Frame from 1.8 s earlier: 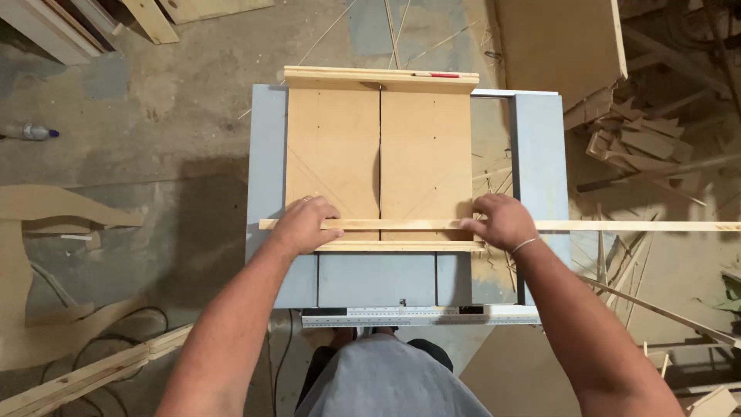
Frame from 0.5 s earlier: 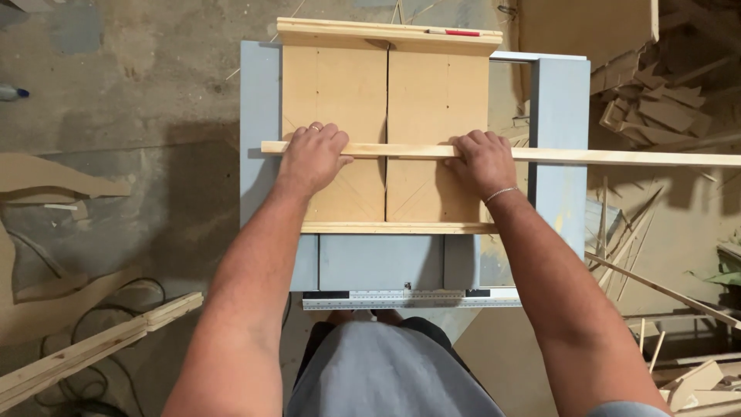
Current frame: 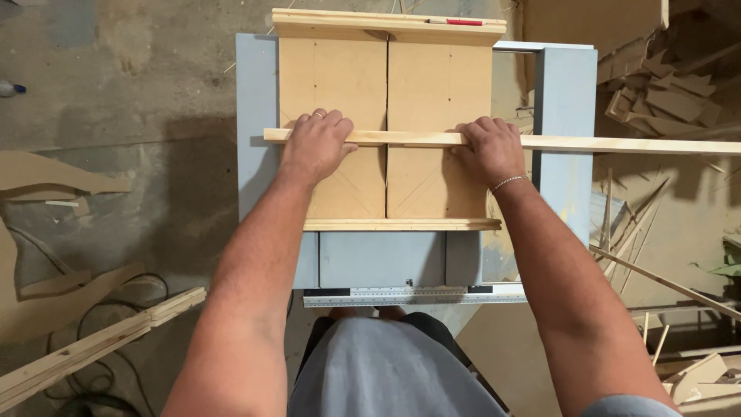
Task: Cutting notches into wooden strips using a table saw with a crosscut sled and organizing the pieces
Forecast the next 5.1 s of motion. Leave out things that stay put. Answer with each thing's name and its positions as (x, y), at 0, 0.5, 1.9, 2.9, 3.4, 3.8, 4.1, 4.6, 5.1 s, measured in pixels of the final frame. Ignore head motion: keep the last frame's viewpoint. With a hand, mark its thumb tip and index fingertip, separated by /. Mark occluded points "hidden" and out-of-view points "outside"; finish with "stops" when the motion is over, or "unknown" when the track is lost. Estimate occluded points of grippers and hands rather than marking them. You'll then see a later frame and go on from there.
long notched pine strip: (504, 141) (503, 140) (488, 136) (494, 152) (498, 153) (501, 155) (501, 155) (499, 145) (496, 130)
left hand: (354, 151)/(341, 135) (356, 149)/(345, 134) (336, 145)/(323, 129) (343, 160)/(331, 146) (348, 162)/(337, 148) (353, 164)/(342, 150) (353, 165)/(343, 150) (354, 155)/(343, 140) (353, 142)/(342, 124)
right hand: (456, 151)/(461, 133) (459, 149)/(465, 132) (439, 145)/(449, 130) (446, 161)/(451, 143) (452, 163)/(458, 144) (457, 164)/(462, 146) (458, 164)/(463, 146) (459, 154)/(464, 137) (458, 142)/(466, 124)

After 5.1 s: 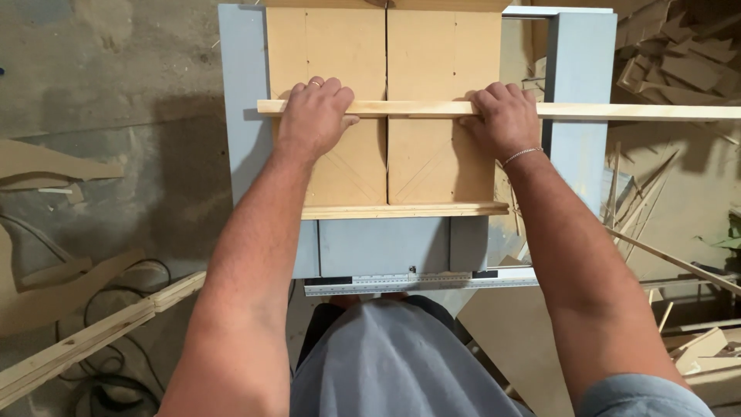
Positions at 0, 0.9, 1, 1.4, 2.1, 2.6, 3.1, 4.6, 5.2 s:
long notched pine strip: (506, 110) (501, 112) (499, 113) (493, 118) (487, 120) (489, 137) (500, 137) (490, 116) (491, 114)
left hand: (352, 125)/(340, 107) (351, 129)/(338, 113) (349, 131)/(336, 115) (339, 134)/(325, 118) (335, 134)/(319, 118) (332, 150)/(319, 136) (347, 149)/(335, 133) (335, 132)/(320, 115) (332, 135)/(317, 118)
right hand: (464, 123)/(474, 103) (463, 124)/(474, 107) (461, 126)/(471, 109) (451, 132)/(460, 115) (443, 134)/(453, 115) (443, 148)/(449, 128) (457, 148)/(464, 128) (449, 128)/(458, 112) (445, 127)/(455, 111)

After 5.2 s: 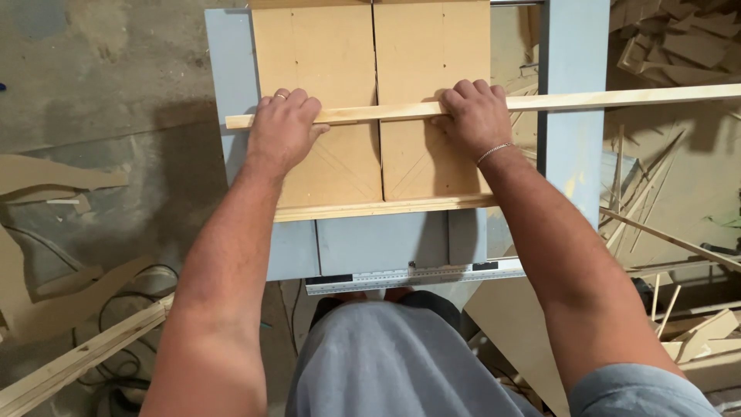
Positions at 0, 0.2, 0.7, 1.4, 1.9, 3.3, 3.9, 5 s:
long notched pine strip: (484, 105) (486, 106) (495, 110) (501, 111) (500, 117) (496, 222) (491, 261) (495, 213)
left hand: (325, 133)/(310, 117) (326, 133)/(309, 118) (341, 131)/(326, 115) (349, 131)/(332, 116) (345, 140)/(330, 124) (339, 240)/(318, 233) (335, 229)/(317, 245) (350, 233)/(325, 216)
right hand: (439, 120)/(448, 104) (439, 120)/(447, 104) (455, 121)/(463, 106) (460, 125)/(468, 105) (457, 130)/(466, 114) (463, 219)/(472, 221) (466, 249)/(465, 268) (476, 226)/(476, 201)

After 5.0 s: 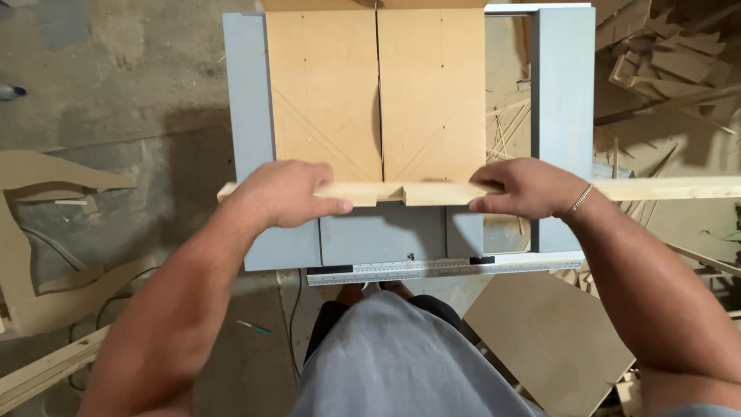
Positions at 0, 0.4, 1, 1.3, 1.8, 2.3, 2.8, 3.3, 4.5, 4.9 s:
long notched pine strip: (486, 192) (486, 162) (484, 132) (481, 122) (477, 115) (475, 108) (474, 103) (476, 104) stops
left hand: (349, 208)/(326, 196) (354, 162)/(345, 128) (349, 141)/(332, 130) (349, 140)/(332, 128) (347, 132)/(332, 117) (361, 107)/(334, 107) (360, 101)/(333, 102) (363, 103)/(338, 105) (365, 110)/(340, 112) (359, 111)/(334, 113)
right hand: (469, 206)/(469, 186) (437, 164)/(441, 147) (426, 141)/(432, 128) (425, 135)/(429, 119) (419, 128)/(418, 106) (407, 119)/(408, 90) (403, 114)/(412, 101) (404, 112)/(415, 103) (407, 107)/(405, 108) (402, 109)/(401, 110)

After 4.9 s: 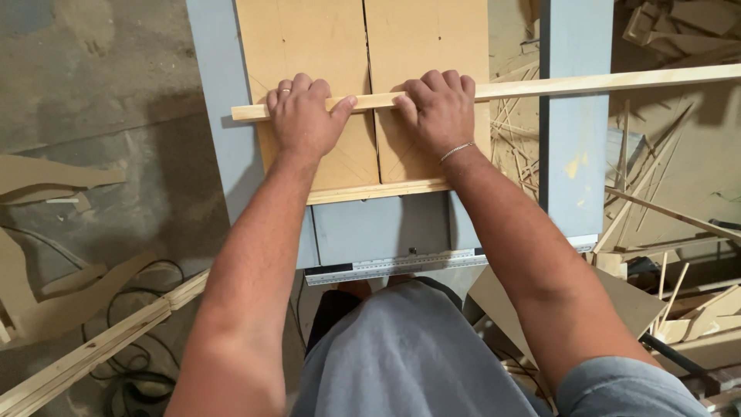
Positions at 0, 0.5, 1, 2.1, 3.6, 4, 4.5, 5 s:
long notched pine strip: (486, 90) (482, 92) (478, 92) (485, 90) (501, 91) (501, 89) (507, 90) (500, 120)
left hand: (353, 99)/(325, 101) (345, 100)/(318, 101) (338, 101)/(312, 103) (337, 101)/(311, 101) (360, 100)/(331, 101) (361, 101)/(332, 100) (360, 102)/(333, 102) (323, 115)/(295, 127)
right hand: (400, 96)/(399, 95) (391, 98)/(393, 94) (383, 99)/(389, 90) (391, 95)/(406, 96) (413, 95)/(427, 96) (413, 94)/(427, 94) (414, 107)/(429, 96) (462, 108)/(479, 119)

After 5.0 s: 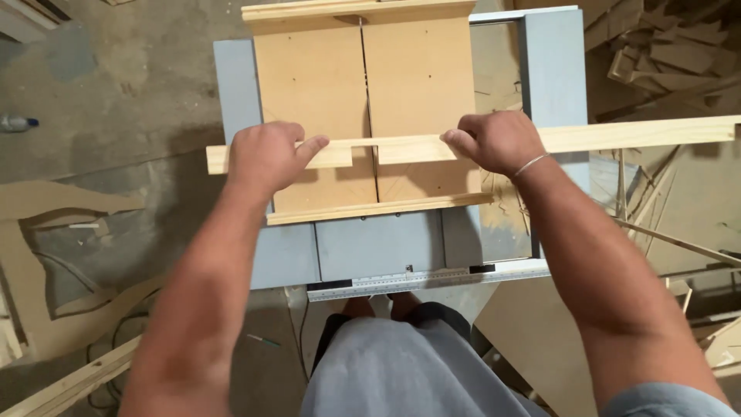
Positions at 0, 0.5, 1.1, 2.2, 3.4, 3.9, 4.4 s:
long notched pine strip: (480, 144) (473, 191) (439, 272) outside outside outside outside
left hand: (323, 139)/(299, 150) (323, 236)/(302, 210) (311, 276)/(302, 270) outside outside outside outside
right hand: (447, 133)/(465, 144) (445, 177)/(461, 186) (409, 295)/(412, 256) outside outside outside outside

